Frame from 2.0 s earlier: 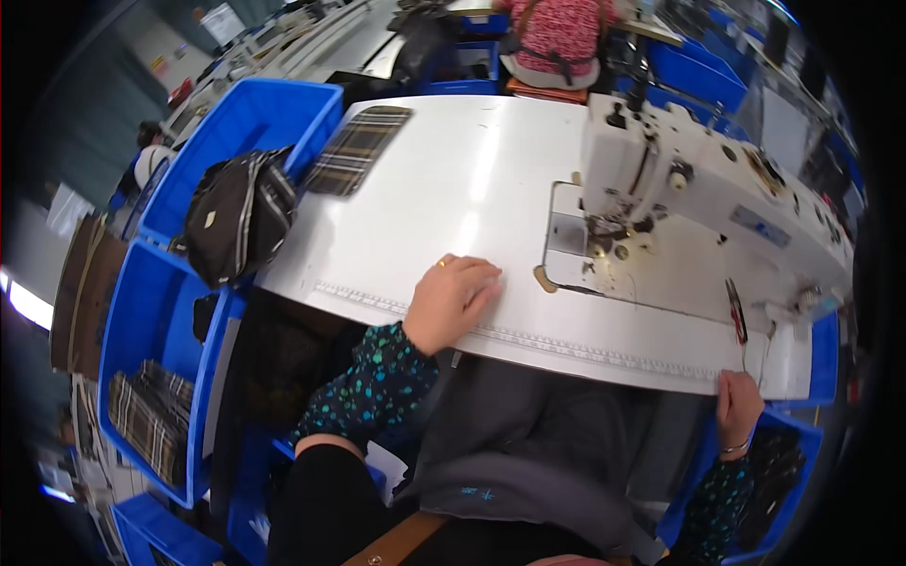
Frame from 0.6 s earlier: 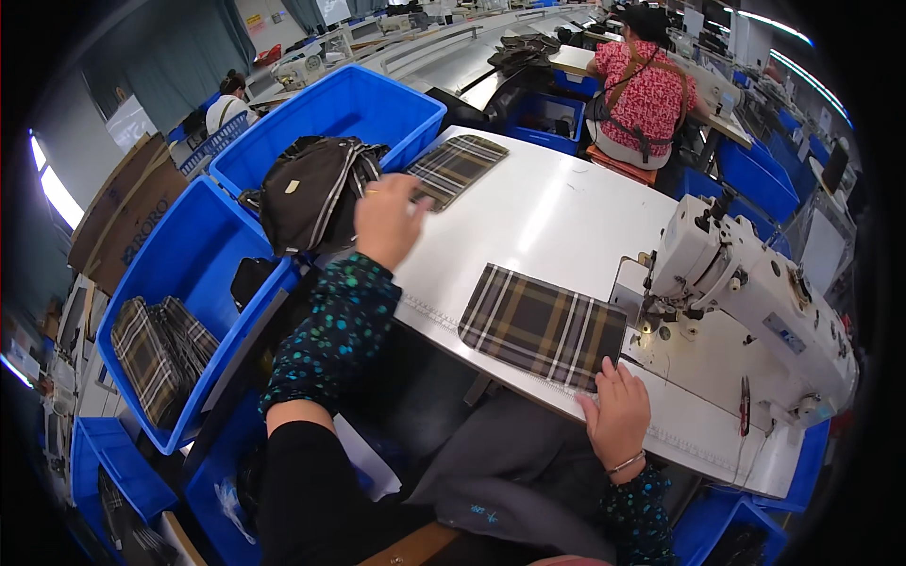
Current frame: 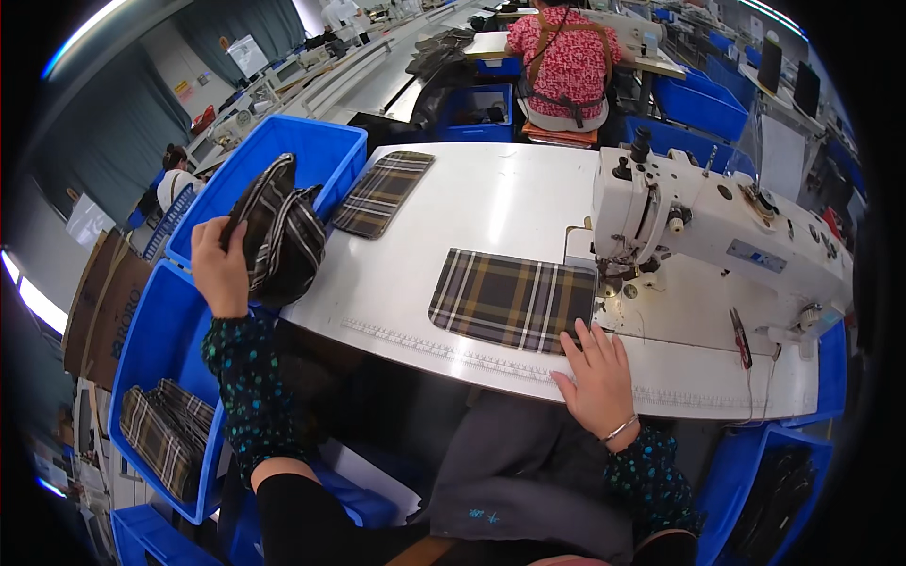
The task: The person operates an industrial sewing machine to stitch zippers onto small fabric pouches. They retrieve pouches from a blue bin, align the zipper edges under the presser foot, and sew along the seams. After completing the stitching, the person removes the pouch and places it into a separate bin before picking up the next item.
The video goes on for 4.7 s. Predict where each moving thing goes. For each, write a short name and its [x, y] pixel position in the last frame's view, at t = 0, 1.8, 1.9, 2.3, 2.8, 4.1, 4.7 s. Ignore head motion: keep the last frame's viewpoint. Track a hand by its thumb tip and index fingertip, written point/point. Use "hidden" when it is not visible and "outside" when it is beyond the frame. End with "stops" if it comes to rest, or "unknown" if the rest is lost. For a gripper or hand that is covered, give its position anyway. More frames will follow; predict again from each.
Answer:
flat plaid fabric panel: [512, 300] hidden hidden hidden hidden hidden [500, 373]
black-lined zippered pouch piece: [263, 215] [495, 289] [500, 291] [513, 306] [510, 305] [511, 326] [512, 334]
left hand: [237, 222]/[229, 221] [405, 301]/[420, 273] [424, 292]/[440, 264] [557, 282]/[551, 264] [565, 276]/[554, 268] [573, 294]/[565, 286] [574, 303]/[571, 294]
right hand: [556, 375]/[567, 338] [578, 364]/[576, 354] [577, 356]/[574, 346] [576, 365]/[573, 351] [573, 372]/[573, 361] [571, 352]/[586, 334] [586, 355]/[587, 337]

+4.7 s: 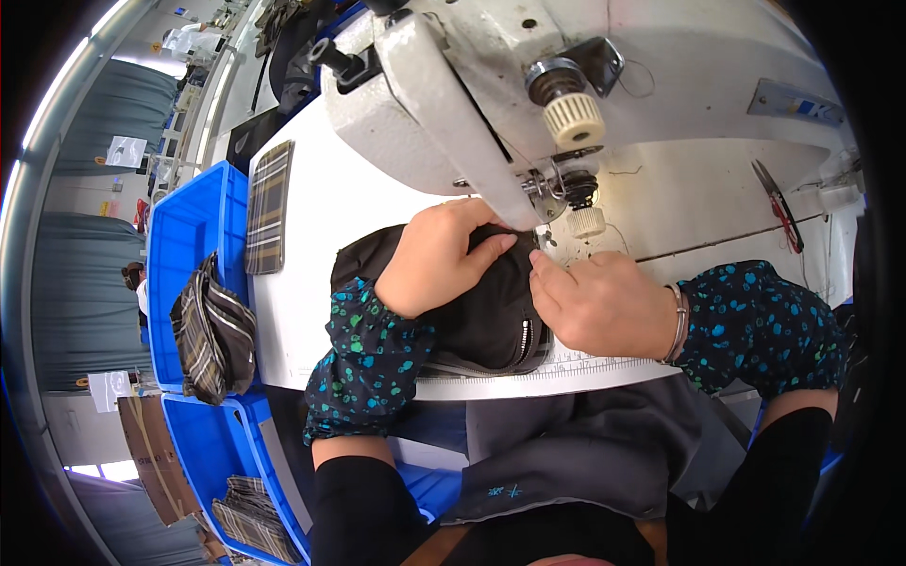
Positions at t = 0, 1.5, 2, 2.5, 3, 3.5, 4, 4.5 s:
flat plaid fabric panel: [460, 366] [487, 351] [500, 333] [502, 324] [382, 320] [388, 324] [390, 308] [388, 296]
black-lined zippered pouch piece: [460, 304] [460, 285] [465, 270] [462, 255] [431, 250] [432, 252] [421, 235] [413, 225]
left hand: [513, 241]/[507, 227] [515, 202]/[501, 189] [517, 187]/[504, 174] [504, 214]/[484, 181] [523, 298]/[530, 259] [529, 293]/[545, 268] [530, 255]/[541, 234] [525, 248]/[531, 234]
right hand: [561, 303]/[553, 278] [567, 273]/[561, 253] [567, 261]/[572, 256] [569, 260]/[574, 256] [582, 333]/[578, 301] [571, 328]/[565, 297] [565, 299]/[558, 270] [563, 299]/[557, 272]

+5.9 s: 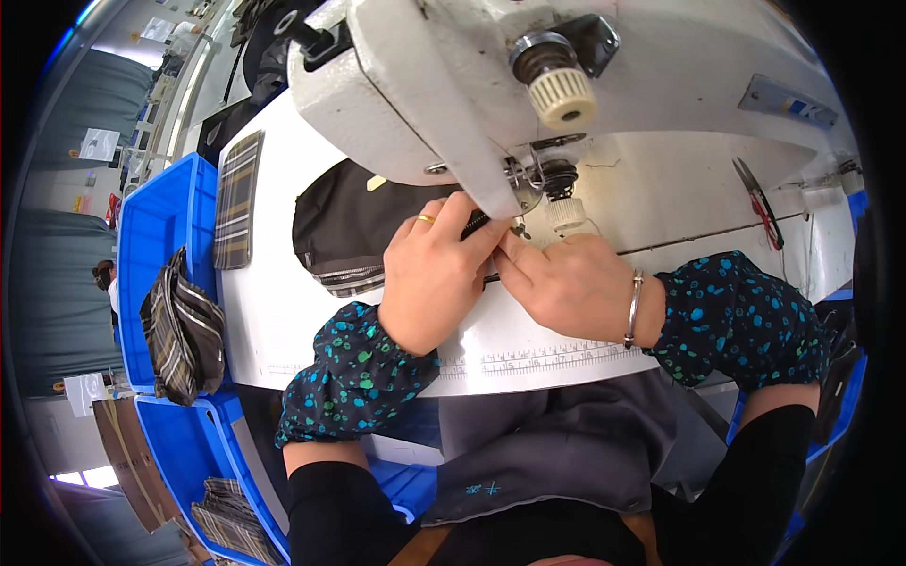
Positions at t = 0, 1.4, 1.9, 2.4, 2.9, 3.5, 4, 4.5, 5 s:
flat plaid fabric panel: [354, 286] [473, 359] [471, 347] [468, 357] [493, 344] [482, 229] [474, 207] [477, 206] [461, 200]
black-lined zippered pouch piece: [371, 222] [427, 315] [428, 313] [434, 313] [437, 318] [442, 316] [434, 302] [442, 301] [441, 292]
left hand: [477, 246]/[500, 220] [460, 249]/[479, 213] [458, 242]/[492, 203] [458, 237]/[489, 204] [465, 234]/[488, 192] [470, 250]/[465, 203] [488, 281]/[510, 253] [492, 274]/[517, 252] [491, 267]/[509, 241]
right hand: [525, 286]/[519, 262] [519, 291]/[517, 279] [521, 282]/[512, 265] [523, 290]/[508, 258] [532, 281]/[522, 254] [528, 277]/[527, 270] [538, 327]/[544, 312] [542, 318]/[534, 294] [550, 319]/[541, 283]

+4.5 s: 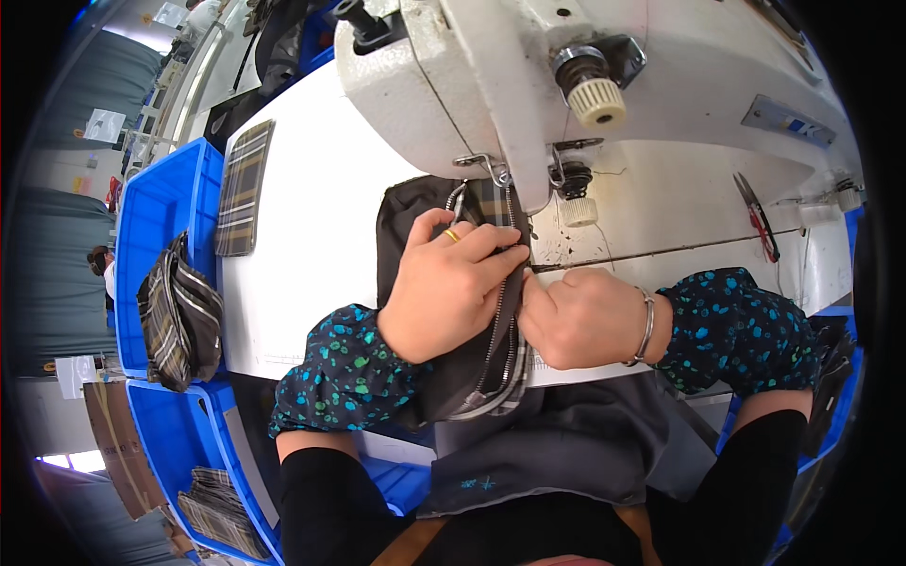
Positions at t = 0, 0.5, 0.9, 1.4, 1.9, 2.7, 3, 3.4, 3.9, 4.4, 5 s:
flat plaid fabric panel: [486, 205] [470, 199] [489, 221] [488, 201] [507, 303] [499, 293] [466, 287] [485, 265] [479, 228] [477, 216] [480, 203]
black-lined zippered pouch piece: [446, 297] [445, 289] [440, 282] [435, 268] [433, 251] [439, 265] [391, 214] [391, 220] [388, 214] [397, 219] [406, 213]
left hand: [497, 272]/[523, 253] [496, 266]/[515, 241] [495, 290]/[522, 266] [497, 276]/[522, 253] [492, 225]/[507, 203] [444, 200]/[436, 189] [336, 150]/[328, 153] [457, 249]/[485, 238] [481, 276]/[500, 253] [497, 288]/[521, 272] [506, 272]/[525, 256]
right hand: [543, 319]/[537, 295] [551, 320]/[544, 285] [557, 363]/[537, 323] [550, 348]/[538, 309] [556, 272]/[547, 233] [533, 273]/[528, 265] [537, 289]/[523, 276] [535, 297]/[533, 289] [540, 285]/[537, 273] [547, 330]/[536, 293] [546, 326]/[534, 283]

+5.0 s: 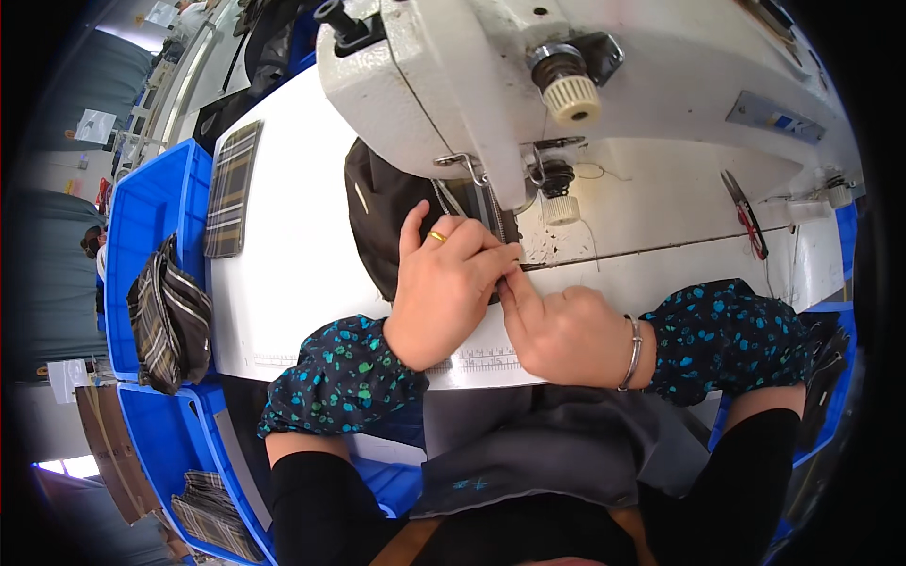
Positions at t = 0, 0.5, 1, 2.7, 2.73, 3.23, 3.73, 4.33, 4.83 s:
black-lined zippered pouch piece: [394, 212] [381, 187] [412, 195] [375, 214] [376, 213] [372, 214] [375, 226] [384, 229] [387, 239]
left hand: [493, 271]/[511, 255] [478, 237]/[494, 215] [478, 259]/[491, 236] [491, 253]/[492, 203] [490, 252]/[493, 203] [461, 242]/[489, 207] [468, 257]/[489, 212] [477, 267]/[493, 233] [478, 271]/[494, 230]
right hand: [533, 324]/[521, 282] [527, 281]/[512, 244] [524, 298]/[514, 273] [528, 254]/[534, 247] [529, 254]/[534, 246] [517, 275]/[498, 243] [508, 293]/[509, 262] [515, 287]/[513, 264] [519, 301]/[524, 282]

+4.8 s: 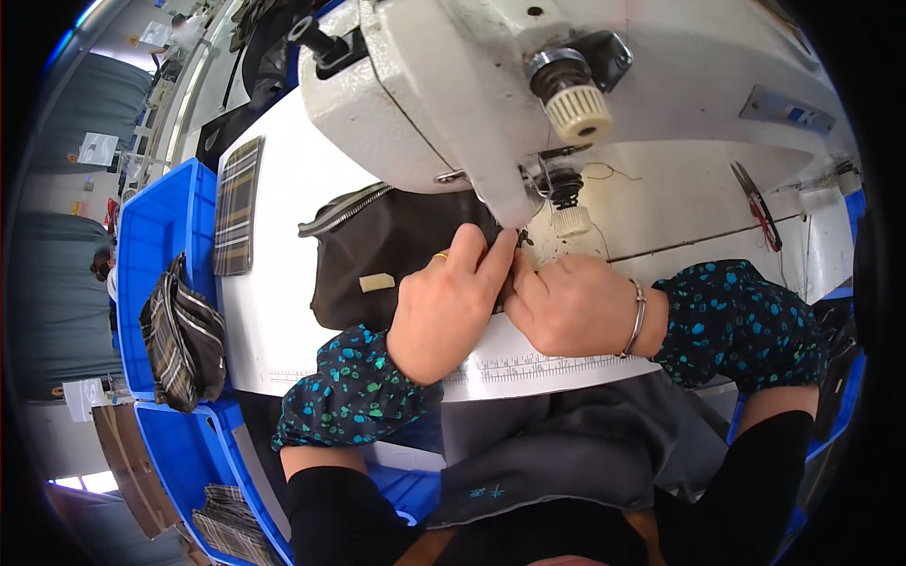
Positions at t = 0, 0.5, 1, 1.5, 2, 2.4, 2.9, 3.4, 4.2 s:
black-lined zippered pouch piece: [394, 252] [386, 251] [376, 236] [375, 233] [387, 243] [381, 229] [382, 230] [384, 231] [368, 216]
left hand: [487, 279]/[502, 237] [494, 272]/[512, 233] [492, 234]/[507, 201] [489, 240]/[511, 204] [500, 275]/[505, 240] [500, 251]/[503, 218] [486, 263]/[503, 233] [499, 269]/[508, 240] [474, 226]/[498, 196]
right hand: [531, 308]/[535, 289] [535, 314]/[528, 285] [538, 279]/[530, 252] [537, 278]/[527, 252] [537, 316]/[530, 289] [534, 296]/[531, 272] [536, 302]/[522, 271] stops

